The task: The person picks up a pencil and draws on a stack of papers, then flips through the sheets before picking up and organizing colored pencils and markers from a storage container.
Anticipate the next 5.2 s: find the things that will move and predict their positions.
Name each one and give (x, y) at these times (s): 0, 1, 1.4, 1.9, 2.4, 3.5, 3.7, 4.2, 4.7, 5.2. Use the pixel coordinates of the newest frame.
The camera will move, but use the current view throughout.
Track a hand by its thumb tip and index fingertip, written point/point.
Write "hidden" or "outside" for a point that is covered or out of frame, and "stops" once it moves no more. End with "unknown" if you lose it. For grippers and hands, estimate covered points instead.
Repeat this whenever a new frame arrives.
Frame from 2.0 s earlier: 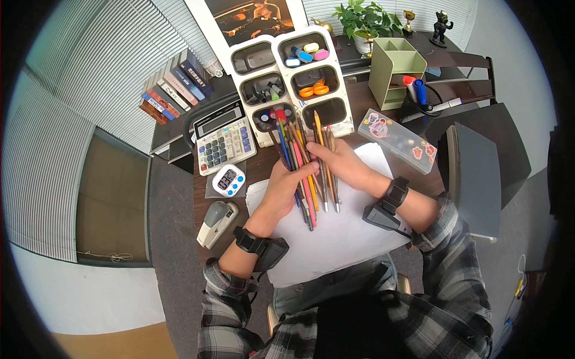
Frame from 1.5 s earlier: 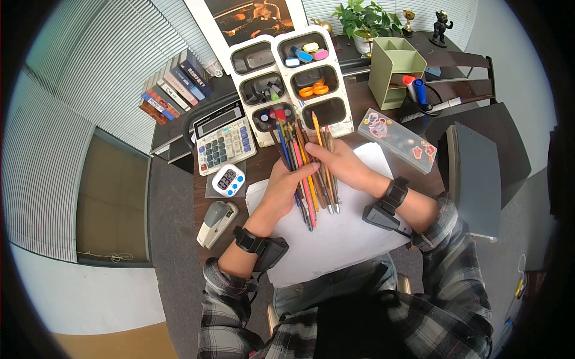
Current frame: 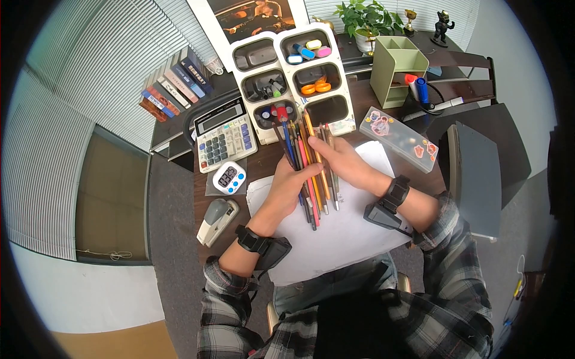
right hand: (313, 138)/(306, 151) (312, 139)/(311, 156) (313, 139)/(311, 157) (313, 139)/(312, 155) (310, 143)/(309, 153) (313, 143)/(309, 149) (313, 143)/(310, 152) (315, 143)/(316, 154) (314, 141)/(311, 143) (316, 139)/(313, 133)

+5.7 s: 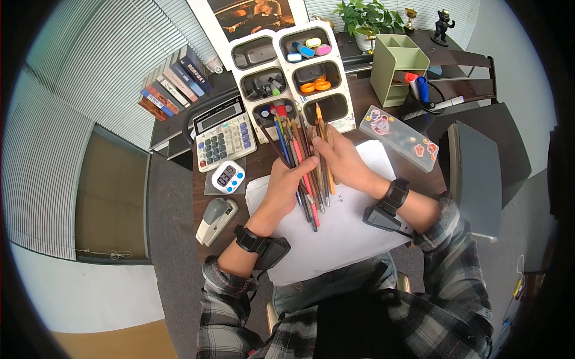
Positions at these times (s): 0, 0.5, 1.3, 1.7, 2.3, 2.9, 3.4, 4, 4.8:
left hand: (315, 158)/(315, 149) (315, 158)/(315, 149) (317, 158)/(321, 148) (314, 158)/(317, 150) (315, 155)/(322, 146) (317, 158)/(324, 152) (319, 158)/(325, 156) (320, 161)/(322, 159) (321, 160)/(321, 160)
right hand: (316, 138)/(314, 133) (329, 124)/(324, 127) (317, 137)/(314, 128) (316, 135)/(321, 130) (317, 134)/(315, 126) (317, 136)/(315, 130) (320, 131)/(320, 123) (313, 141)/(313, 132) (317, 139)/(316, 131)

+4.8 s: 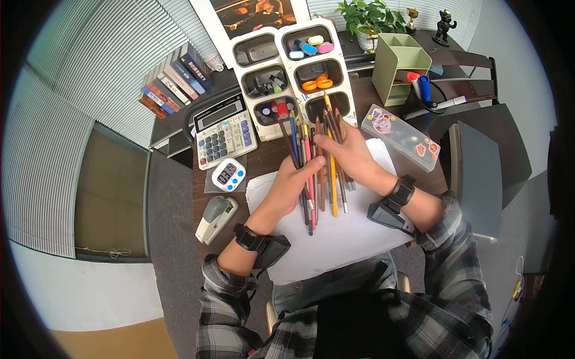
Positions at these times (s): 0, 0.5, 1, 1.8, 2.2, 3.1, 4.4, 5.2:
right hand: (318, 137)/(318, 129) (314, 142)/(315, 142) (315, 139)/(314, 133) (317, 140)/(315, 134) (314, 144)/(311, 139) (319, 141)/(317, 133) (319, 137)/(321, 121) (317, 142)/(316, 123)

